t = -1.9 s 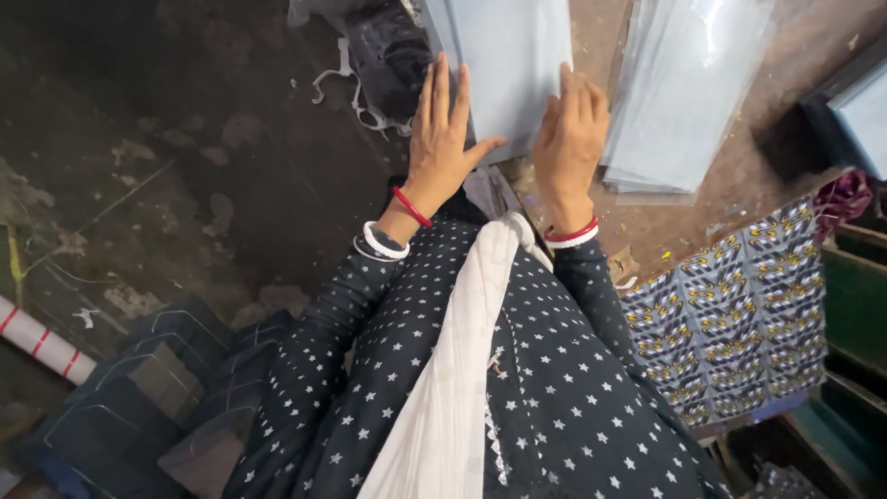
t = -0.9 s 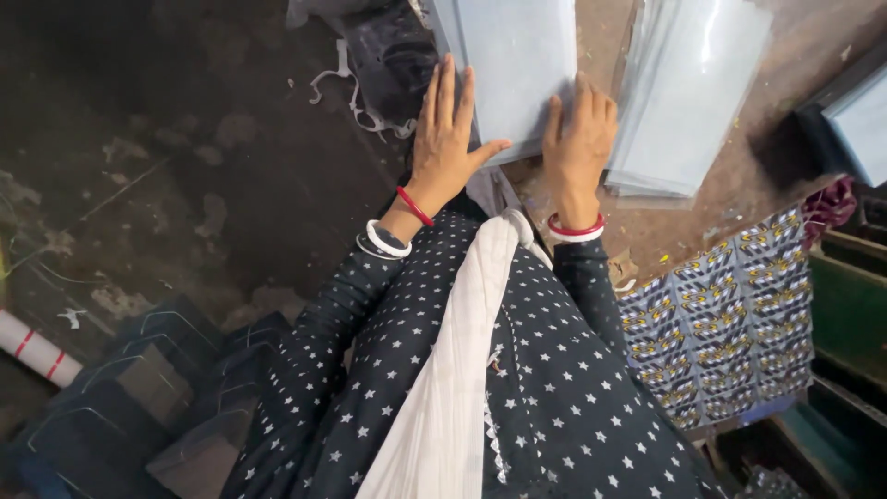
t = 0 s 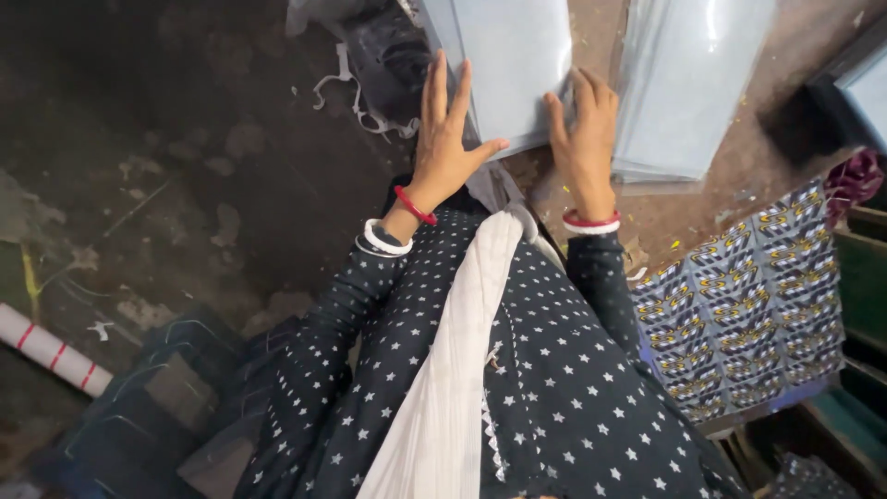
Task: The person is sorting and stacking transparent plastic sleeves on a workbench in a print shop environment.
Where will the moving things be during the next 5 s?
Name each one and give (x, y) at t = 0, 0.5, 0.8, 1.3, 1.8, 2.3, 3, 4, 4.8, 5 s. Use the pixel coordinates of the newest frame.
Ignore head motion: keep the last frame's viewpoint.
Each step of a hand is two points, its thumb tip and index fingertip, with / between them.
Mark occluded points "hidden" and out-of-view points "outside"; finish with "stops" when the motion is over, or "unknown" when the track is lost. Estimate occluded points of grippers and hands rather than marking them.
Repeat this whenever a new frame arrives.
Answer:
clear plastic sleeve: (510, 67) (576, 71) (710, 80) (700, 81) hidden hidden hidden hidden hidden hidden
clear plastic sleeve: hidden hidden hidden (512, 63) (701, 77) (698, 88) hidden hidden hidden hidden
clear plastic sleeve: hidden hidden hidden hidden hidden (529, 66) (692, 95) hidden hidden hidden
left hand: (504, 145)/(461, 60) (504, 148)/(461, 66) (503, 148)/(463, 68) (503, 148)/(468, 69) (504, 149)/(472, 71) (502, 149)/(473, 77) (505, 146)/(448, 67) (467, 114)/(436, 76) (474, 112)/(454, 85) (475, 110)/(449, 85)
right hand: (557, 94)/(575, 70) (627, 101)/(641, 75) (733, 133)/(763, 118) (556, 94)/(577, 62) (728, 127)/(753, 109) (588, 97)/(594, 75) (552, 104)/(577, 80) (555, 108)/(583, 80) (592, 107)/(614, 90) (559, 103)/(569, 92)

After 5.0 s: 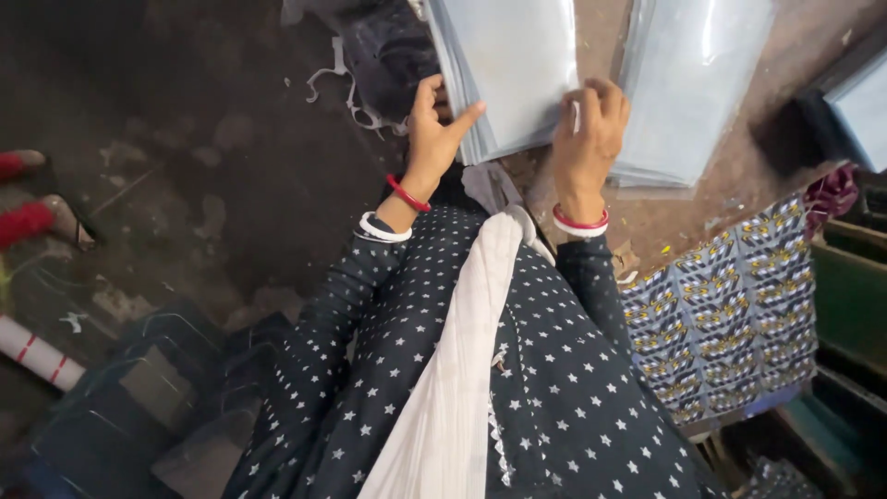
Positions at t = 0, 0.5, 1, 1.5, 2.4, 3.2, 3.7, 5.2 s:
clear plastic sleeve: (516, 67) (518, 75) (543, 78) (695, 92) hidden hidden hidden hidden
clear plastic sleeve: hidden hidden hidden hidden hidden (527, 78) (574, 79) hidden
left hand: (479, 105)/(453, 79) (483, 105)/(453, 77) (479, 105)/(445, 73) (491, 111)/(440, 52) (493, 111)/(468, 61) (496, 113)/(468, 62) (498, 114)/(463, 62) (495, 114)/(481, 68)
right hand: (565, 100)/(575, 90) (582, 93)/(593, 99) (610, 93)/(612, 96) (750, 149)/(758, 148) (693, 124)/(713, 110) (626, 110)/(640, 89) (631, 93)/(638, 93) (576, 80)/(599, 66)

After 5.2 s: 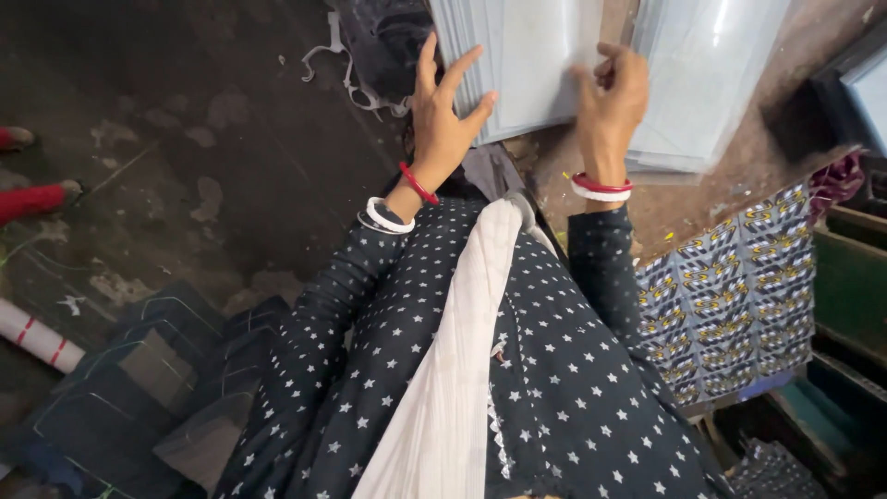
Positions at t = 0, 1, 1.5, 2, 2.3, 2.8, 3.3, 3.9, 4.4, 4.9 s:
clear plastic sleeve: hidden (531, 44) (697, 61) (697, 61) hidden hidden hidden hidden hidden hidden
clear plastic sleeve: hidden hidden hidden (510, 53) (582, 53) (703, 60) hidden hidden hidden hidden
clear plastic sleeve: hidden hidden hidden hidden hidden (514, 43) (683, 60) (699, 75) hidden hidden
clear plastic sleeve: hidden hidden hidden hidden hidden hidden hidden (518, 57) (703, 68) hidden
clear plastic sleeve: hidden hidden hidden hidden hidden hidden hidden hidden (512, 56) (612, 63)
left hand: (490, 99)/(475, 50) (491, 102)/(472, 54) (491, 103)/(473, 55) (488, 99)/(459, 41) (485, 91)/(453, 40) (478, 101)/(459, 50) (478, 99)/(457, 46) stops
right hand: (574, 64)/(599, 49) (582, 43)/(595, 29) (680, 87)/(697, 67) (556, 84)/(560, 54) (627, 84)/(641, 55) (582, 92)/(607, 69) (712, 113)/(723, 100) (571, 91)/(582, 73) (649, 101)/(656, 90) (666, 82)/(670, 77)

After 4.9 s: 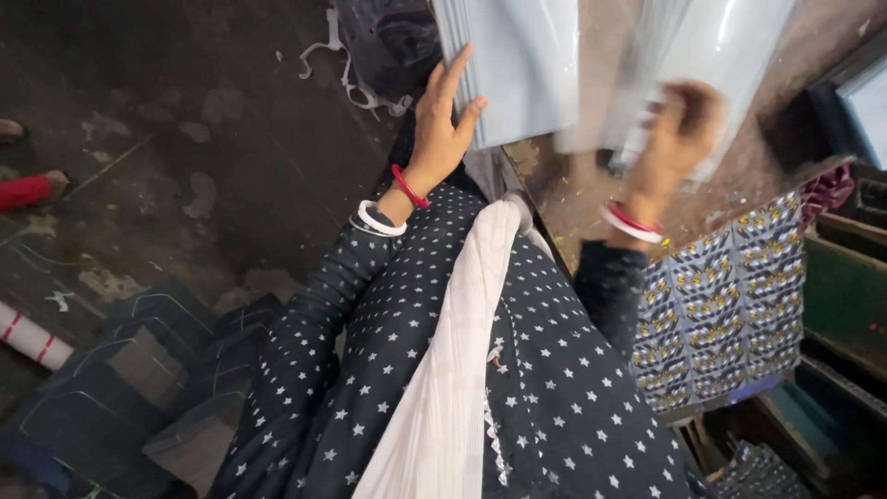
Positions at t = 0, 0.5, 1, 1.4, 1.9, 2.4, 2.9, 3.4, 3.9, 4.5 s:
clear plastic sleeve: (621, 69) (705, 80) hidden hidden hidden hidden hidden hidden hidden hidden
clear plastic sleeve: hidden (524, 60) (701, 78) (705, 86) hidden hidden hidden hidden hidden hidden
clear plastic sleeve: hidden hidden hidden (523, 69) (550, 65) (540, 66) (694, 75) (702, 73) hidden hidden
clear plastic sleeve: hidden hidden hidden hidden hidden hidden hidden (526, 60) (622, 61) (710, 78)
right hand: (673, 90)/(677, 85) (570, 90)/(583, 85) (736, 130)/(763, 109) (586, 81)/(592, 83) (595, 66)/(628, 33) (540, 63)/(595, 22) (738, 101)/(748, 97) (551, 92)/(575, 76) (688, 86)/(698, 68) (567, 82)/(590, 64)

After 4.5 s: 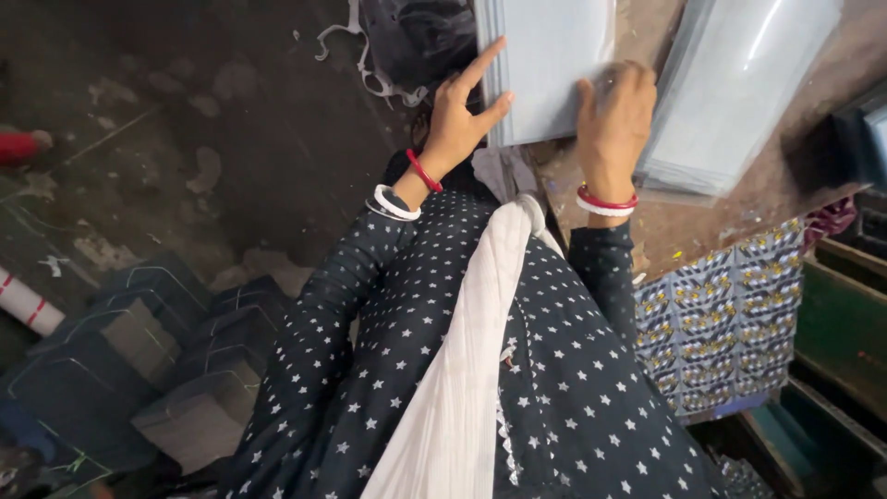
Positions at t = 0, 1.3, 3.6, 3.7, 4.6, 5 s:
stack of clear plastic sleeves: (546, 61) (533, 57) hidden hidden (524, 59) (533, 54)
right hand: (592, 81)/(618, 64) (766, 120)/(778, 107) unknown

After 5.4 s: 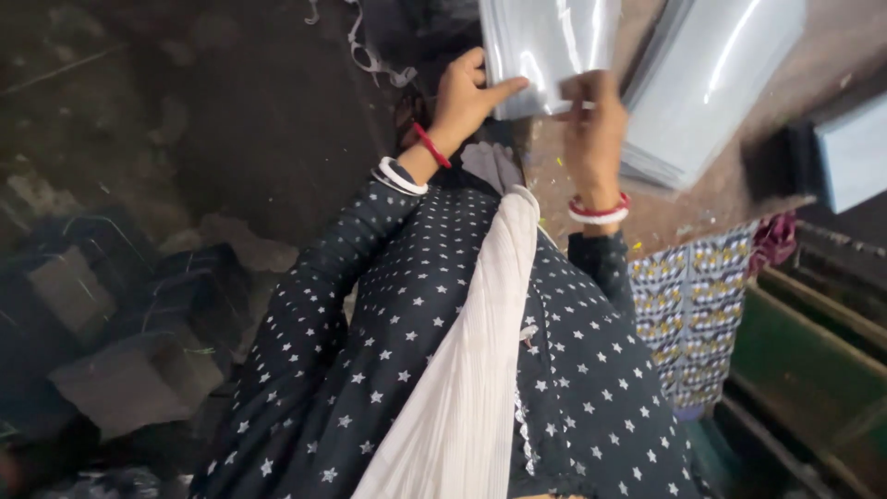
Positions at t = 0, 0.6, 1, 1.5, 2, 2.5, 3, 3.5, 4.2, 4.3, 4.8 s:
stack of clear plastic sleeves: (547, 42) (524, 4) (528, 21) (551, 28) (561, 15) (555, 14) (562, 29) (558, 31) stops
clear plastic sleeve: (568, 42) (660, 79) (688, 101) hidden hidden hidden hidden hidden hidden hidden hidden
clear plastic sleeve: hidden hidden hidden hidden (569, 17) (689, 29) (751, 59) hidden hidden hidden hidden
clear plastic sleeve: hidden hidden hidden hidden hidden hidden (573, 27) (733, 71) hidden hidden hidden
clear plastic sleeve: hidden hidden hidden hidden hidden hidden hidden hidden (666, 44) (727, 61) (743, 66)
left hand: (523, 84)/(508, 66) (507, 81)/(492, 61) (512, 87)/(504, 71) (528, 98)/(516, 85) (531, 88)/(534, 59) (528, 76)/(530, 47) (527, 74)/(535, 54) stops
right hand: (586, 107)/(582, 83) (642, 122)/(646, 122) (584, 81)/(598, 69) (748, 150)/(764, 140) (587, 85)/(616, 72) (704, 92)/(717, 75) (602, 53)/(633, 27) (767, 99)/(777, 93) (699, 65)/(700, 69) (759, 86)/(761, 88) (615, 44)/(625, 34)

